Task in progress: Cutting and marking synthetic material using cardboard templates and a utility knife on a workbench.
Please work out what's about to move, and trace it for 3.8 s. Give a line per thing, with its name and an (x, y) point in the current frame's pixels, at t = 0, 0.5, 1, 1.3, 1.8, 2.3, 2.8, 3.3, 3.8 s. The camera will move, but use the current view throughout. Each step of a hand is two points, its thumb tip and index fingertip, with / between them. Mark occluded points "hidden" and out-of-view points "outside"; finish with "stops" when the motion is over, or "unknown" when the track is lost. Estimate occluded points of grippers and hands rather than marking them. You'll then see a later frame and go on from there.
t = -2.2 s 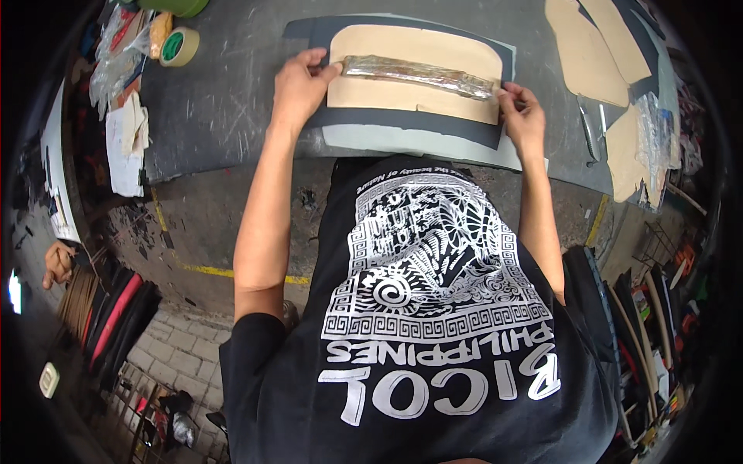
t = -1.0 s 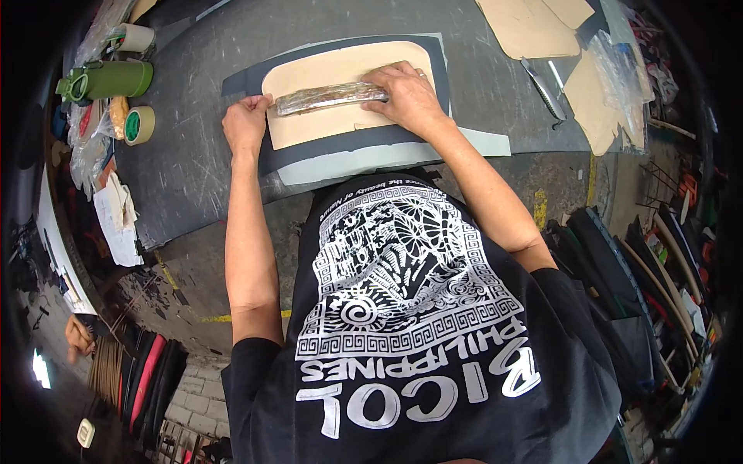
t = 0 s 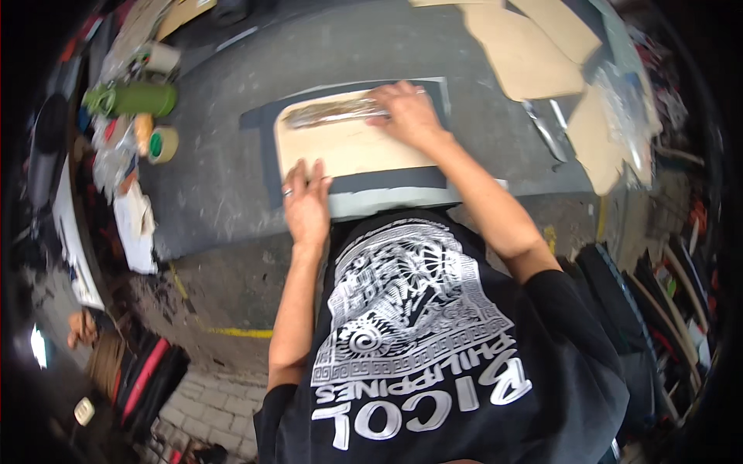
plastic-wrapped metal weight bar: (351, 110) (324, 110) stops
utility knife: (544, 132) (508, 116) (489, 135) (482, 136) (534, 159) (610, 198) (626, 188) (615, 162) (615, 167)
long steel ruler: hidden hidden hidden hidden (609, 111) (609, 111) (609, 111) (611, 125) (606, 131)
left hand: (326, 181)/(317, 164) (287, 186)/(279, 169) (330, 165)/(328, 152) (360, 166)/(361, 155) (400, 154)/(401, 143) (514, 181)/(513, 174) (517, 177)/(515, 170) (499, 183)/(494, 175) (393, 200)/(386, 197)
right hand: (370, 124)/(368, 98) (508, 130)/(522, 114) (491, 114)/(478, 126) (484, 128)/(476, 149) (529, 155)/(528, 166) (615, 185)/(608, 187) (626, 175)/(620, 189) (606, 159)/(613, 153) (613, 178)/(618, 169)

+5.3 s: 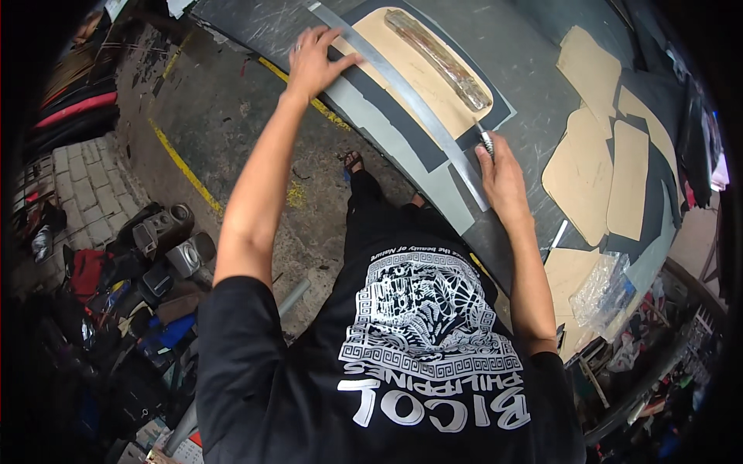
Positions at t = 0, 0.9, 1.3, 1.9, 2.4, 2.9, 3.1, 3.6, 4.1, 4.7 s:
utility knife: (485, 140) (480, 154) (484, 157) (484, 156) (484, 158) (483, 158) (480, 153) (403, 90) (403, 90) (474, 176)
long steel ruler: (409, 95) (417, 104) (417, 105) (416, 105) (424, 107) (424, 109) (421, 106) (402, 74) (487, 189) (435, 116)
left hand: (359, 57)/(341, 30) (374, 70)/(344, 27) unknown
right hand: (478, 150)/(491, 136) (463, 167)/(478, 156) (465, 168)/(480, 160) (464, 167)/(480, 159) (466, 168)/(481, 159) (466, 168)/(480, 158) (466, 161)/(479, 147) (409, 99)/(405, 83) (407, 96)/(402, 83) (478, 184)/(471, 163)

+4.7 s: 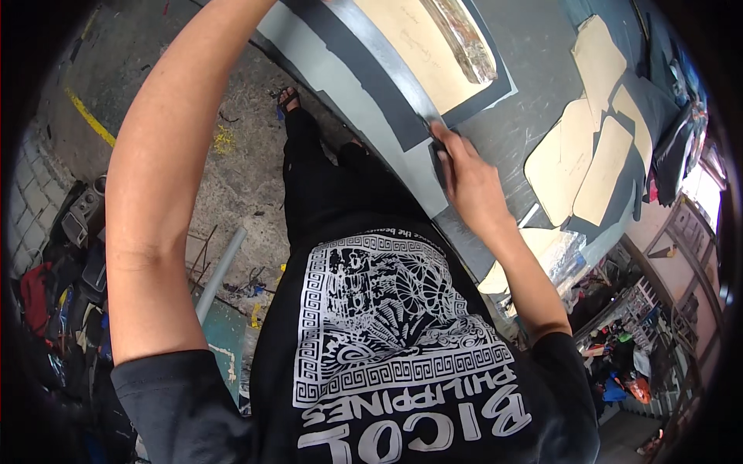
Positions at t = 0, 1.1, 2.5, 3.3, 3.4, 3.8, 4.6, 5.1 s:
utility knife: (440, 145) outside (453, 151) (503, 180) (499, 164) (333, 38) (212, 6) (397, 129)
long steel ruler: (389, 58) (419, 105) (369, 43) outside outside outside hidden outside
dark and light gray offcut strips: (360, 93) (360, 93) (347, 100) (221, 41) (171, 41) hidden hidden hidden
left hand: outside outside (321, 49)/(308, 7) (147, 41)/(142, 38) (106, 37)/(108, 35) unknown
right hand: (444, 154)/(438, 128) outside (443, 163)/(464, 152) (483, 176)/(503, 175) (479, 161)/(500, 163) (306, 33)/(331, 33) (204, 12)/outside (374, 139)/(401, 125)

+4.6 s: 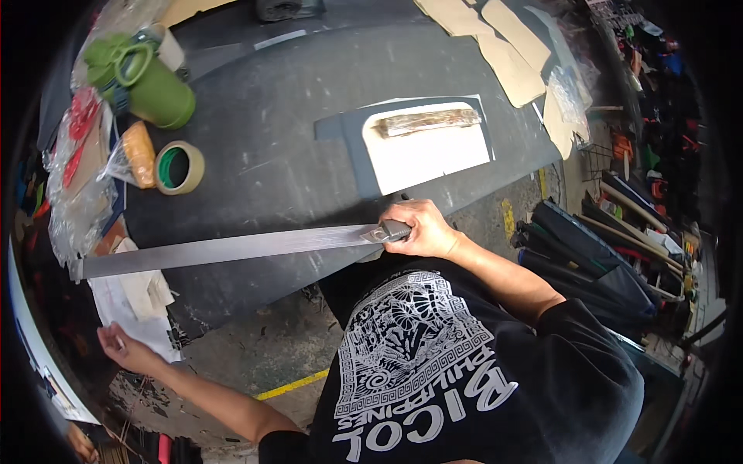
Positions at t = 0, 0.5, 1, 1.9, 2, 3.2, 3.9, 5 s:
plastic-wrapped metal weight bar: (427, 121) (427, 121) (428, 110) (436, 144) (440, 149) stops
utility knife: (388, 232) (474, 170) (444, 117) (455, 118) (470, 116) (494, 109) stops
long steel ruler: (238, 247) (363, 129) (371, 133) (351, 146) (367, 136) (409, 120) (394, 133) (409, 123)
left hand: (118, 318)/(106, 323) (403, 179)/(395, 175) (455, 170)/(445, 150) (452, 163)/(431, 155) (450, 164)/(431, 157) (394, 129)/(331, 144) unknown
right hand: (389, 237)/(388, 221) (476, 183)/(473, 167) (454, 119)/(447, 106) (458, 132)/(454, 115) (472, 126)/(471, 110) (494, 112)/(485, 102) stops

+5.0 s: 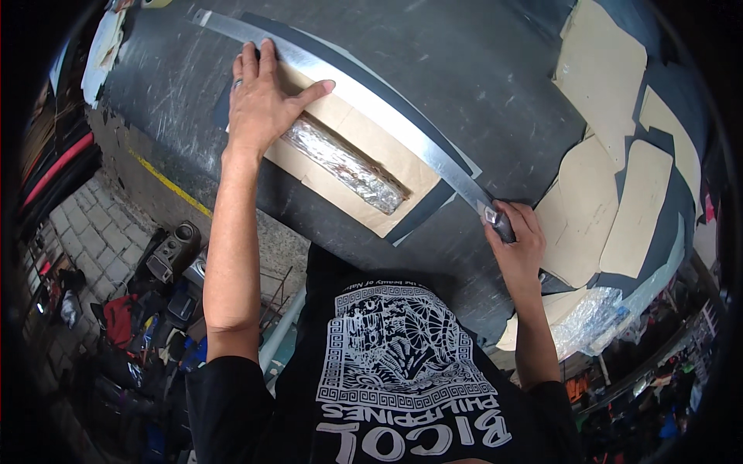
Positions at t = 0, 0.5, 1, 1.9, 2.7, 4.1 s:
plastic-wrapped metal weight bar: (339, 160) (339, 160) (339, 160) (339, 160) (339, 160) (392, 192)
utility knife: (499, 222) (319, 52) (303, 45) (313, 53) (489, 200) (415, 296)
long steel ruler: (366, 102) (325, 65) (381, 108) (403, 123) (368, 111) (462, 205)
left hand: (332, 89)/(261, 43) (357, 93)/(288, 43) (370, 107)/(312, 40) (381, 99)/(307, 31) (326, 112)/(295, 35) (425, 235)/(449, 209)
right hand: (491, 223)/(499, 201) (350, 75)/(335, 43) (322, 48)/(301, 30) (334, 76)/(309, 39) (502, 215)/(489, 183) (413, 286)/(410, 293)

